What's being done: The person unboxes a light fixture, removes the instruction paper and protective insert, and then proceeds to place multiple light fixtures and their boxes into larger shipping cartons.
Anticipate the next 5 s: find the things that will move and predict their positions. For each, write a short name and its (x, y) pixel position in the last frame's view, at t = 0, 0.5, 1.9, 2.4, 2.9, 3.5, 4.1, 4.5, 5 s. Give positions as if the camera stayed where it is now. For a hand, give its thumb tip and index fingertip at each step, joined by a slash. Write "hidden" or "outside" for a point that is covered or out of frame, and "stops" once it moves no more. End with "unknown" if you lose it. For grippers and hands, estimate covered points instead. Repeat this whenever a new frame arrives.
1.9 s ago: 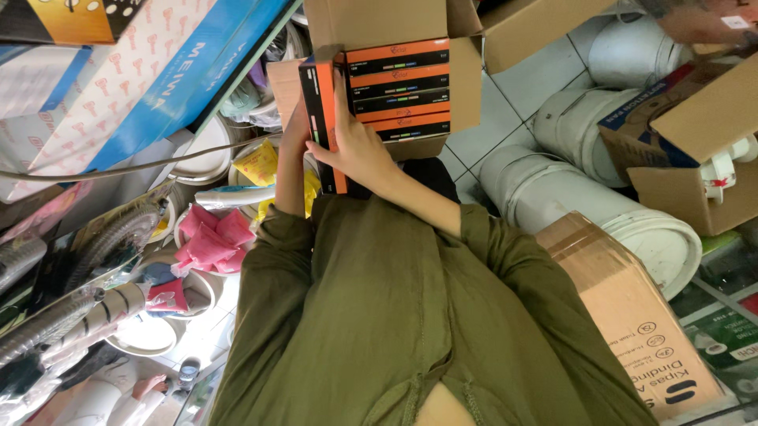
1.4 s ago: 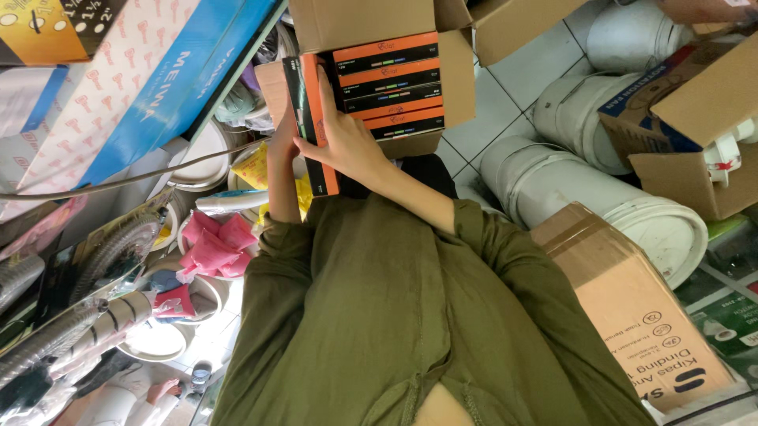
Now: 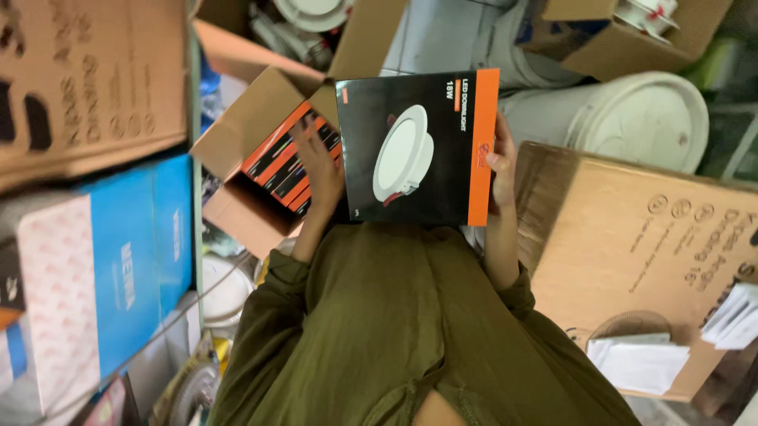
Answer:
black and orange downlight box: (415, 148) (538, 147) outside outside outside outside outside outside outside
left hand: (343, 155)/(307, 122) (488, 100)/(481, 104) outside outside outside outside outside outside outside
right hand: (490, 153)/(488, 106) (605, 183)/(636, 136) outside outside outside outside outside outside outside

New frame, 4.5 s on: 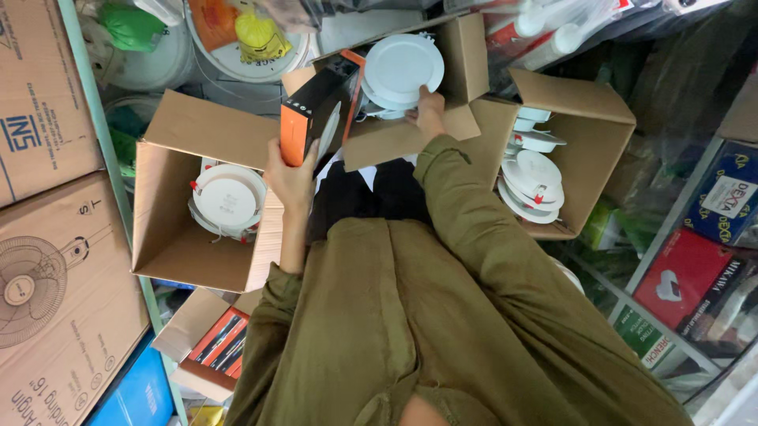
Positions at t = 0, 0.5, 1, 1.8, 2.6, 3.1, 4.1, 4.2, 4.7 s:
black and orange downlight box: (320, 112) (313, 110) (313, 121) (360, 113) (333, 127) (347, 103) (353, 125) (345, 123) (318, 137)
round white downlight: (403, 67) (406, 77) (503, 139) (535, 161) (535, 168) stops
round white downlight: (385, 98) (385, 98) (385, 98) (385, 98) (399, 74) (529, 129) (545, 143) (556, 134) (556, 134)
round white downlight: hidden hidden hidden hidden hidden (416, 101) (416, 101) (416, 101) (389, 99)
left hand: (315, 142)/(289, 141) (304, 138)/(275, 134) (293, 144)/(269, 138) (339, 141)/(313, 126) (325, 161)/(297, 153) (335, 144)/(304, 133) (344, 158)/(316, 152) (338, 162)/(310, 156) (314, 178)/(288, 177)
right hand: (421, 78)/(417, 86) (414, 89)/(413, 97) (507, 185)/(511, 173) (507, 186)/(512, 183) (411, 71)/(425, 60) (552, 153)/(567, 141) (552, 149)/(576, 136) (518, 129)/(535, 112) (398, 92)/(397, 93)

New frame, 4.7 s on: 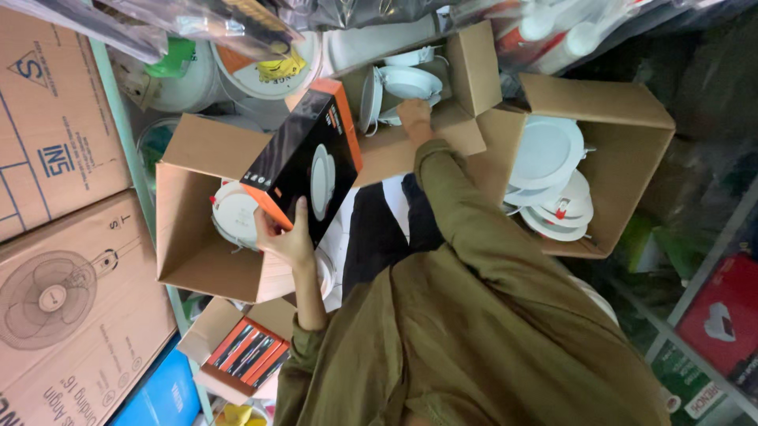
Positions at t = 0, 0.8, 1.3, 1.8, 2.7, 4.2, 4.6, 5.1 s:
black and orange downlight box: (306, 160) (310, 164) (322, 130) (350, 138) (307, 175) (346, 130) (337, 137) (339, 140)
round white downlight: (394, 115) (388, 111) (583, 189) (551, 169) (544, 148) stops
round white downlight: (410, 82) (410, 82) (410, 82) (410, 82) (400, 69) (567, 172) (549, 164) (618, 187)
left hand: (302, 200)/(276, 199) (305, 197)/(279, 194) (310, 166)/(281, 162) (340, 169)/(311, 160) (302, 211)/(277, 208) (329, 164)/(301, 155) (323, 170)/(296, 165) (325, 172)/(296, 164)
right hand: (403, 107)/(403, 108) (417, 116)/(417, 116) (617, 206)/(612, 196) (555, 193)/(555, 186) (394, 81)/(394, 66) (600, 194)/(591, 182) (591, 176)/(590, 168) (664, 209)/(681, 200)

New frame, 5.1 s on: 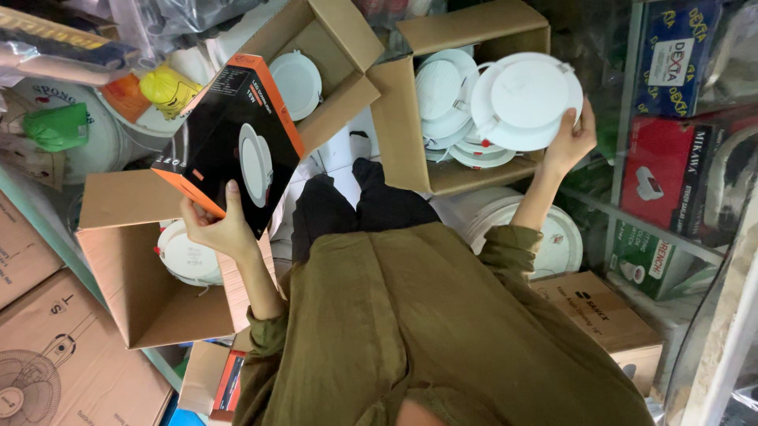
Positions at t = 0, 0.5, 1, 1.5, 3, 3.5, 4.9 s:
black and orange downlight box: (233, 144) (238, 139) (212, 153) (213, 160) (276, 93) (276, 97) (270, 123)
round white downlight: (527, 101) (469, 89) (456, 88) stops
round white downlight: (293, 85) (293, 85) (293, 85) (233, 67) (495, 150) (478, 155) (482, 148)
open brown cardboard carton: (308, 71) (308, 71) (308, 71) (308, 71) (308, 71) (308, 71) (276, 92)
left hand: (231, 180)/(199, 182) (238, 175)/(207, 177) (218, 189)/(187, 193) (223, 201)/(194, 205) (271, 125)/(237, 116) (272, 134)/(239, 121) (276, 142)/(240, 138)
right hand: (570, 105)/(581, 92) (502, 84)/(515, 68) (377, 84)/(370, 67) (308, 81)/(309, 73) (498, 173)/(502, 159) (500, 163)/(508, 161) (284, 121)/(260, 101)

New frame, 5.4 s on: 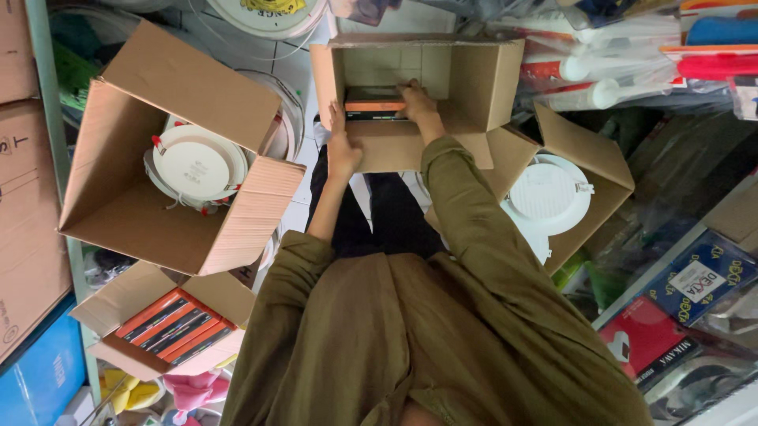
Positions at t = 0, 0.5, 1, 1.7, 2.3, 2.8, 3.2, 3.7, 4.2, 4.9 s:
black and orange downlight box: (375, 105) (376, 98) (375, 98) (375, 102) (392, 102) stops
open brown cardboard carton: (412, 95) (412, 88) (405, 78) stops
left hand: (354, 146)/(334, 99) (358, 134)/(334, 91) (327, 125)/(319, 98) (335, 137)/(339, 112) (348, 200)/(361, 189) (414, 314)/(427, 313) (410, 425)/(418, 425) outside (439, 261)/(447, 252) outside
right hand: (394, 117)/(389, 83) (390, 111)/(386, 88) (389, 111)/(391, 84) (385, 100)/(390, 78) (528, 234)/(535, 222) (439, 382)/(445, 381) outside outside (464, 404)/(489, 401) outside

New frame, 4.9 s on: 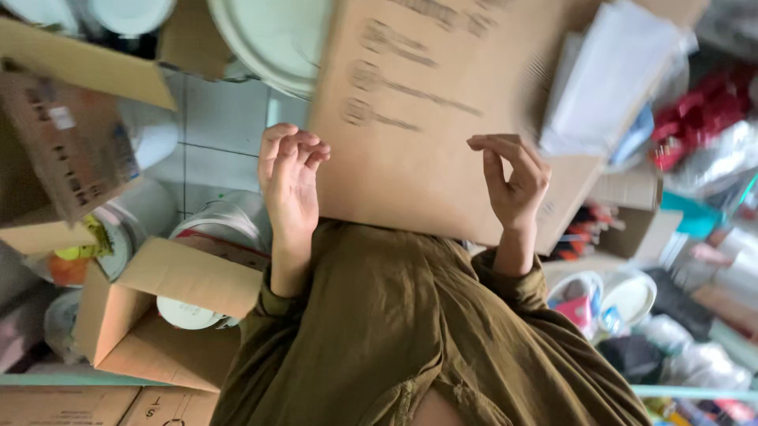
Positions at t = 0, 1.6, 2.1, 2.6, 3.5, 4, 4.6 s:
round white downlight: hidden outside (115, 48) (110, 50) (105, 56) outside outside
left hand: (292, 146)/(293, 130) (164, 23)/(160, 26) (151, 105)/(149, 100) (149, 104)/(145, 98) (145, 103)/(134, 101) outside outside/(154, 2)
right hand: (489, 146)/(482, 141) outside unknown

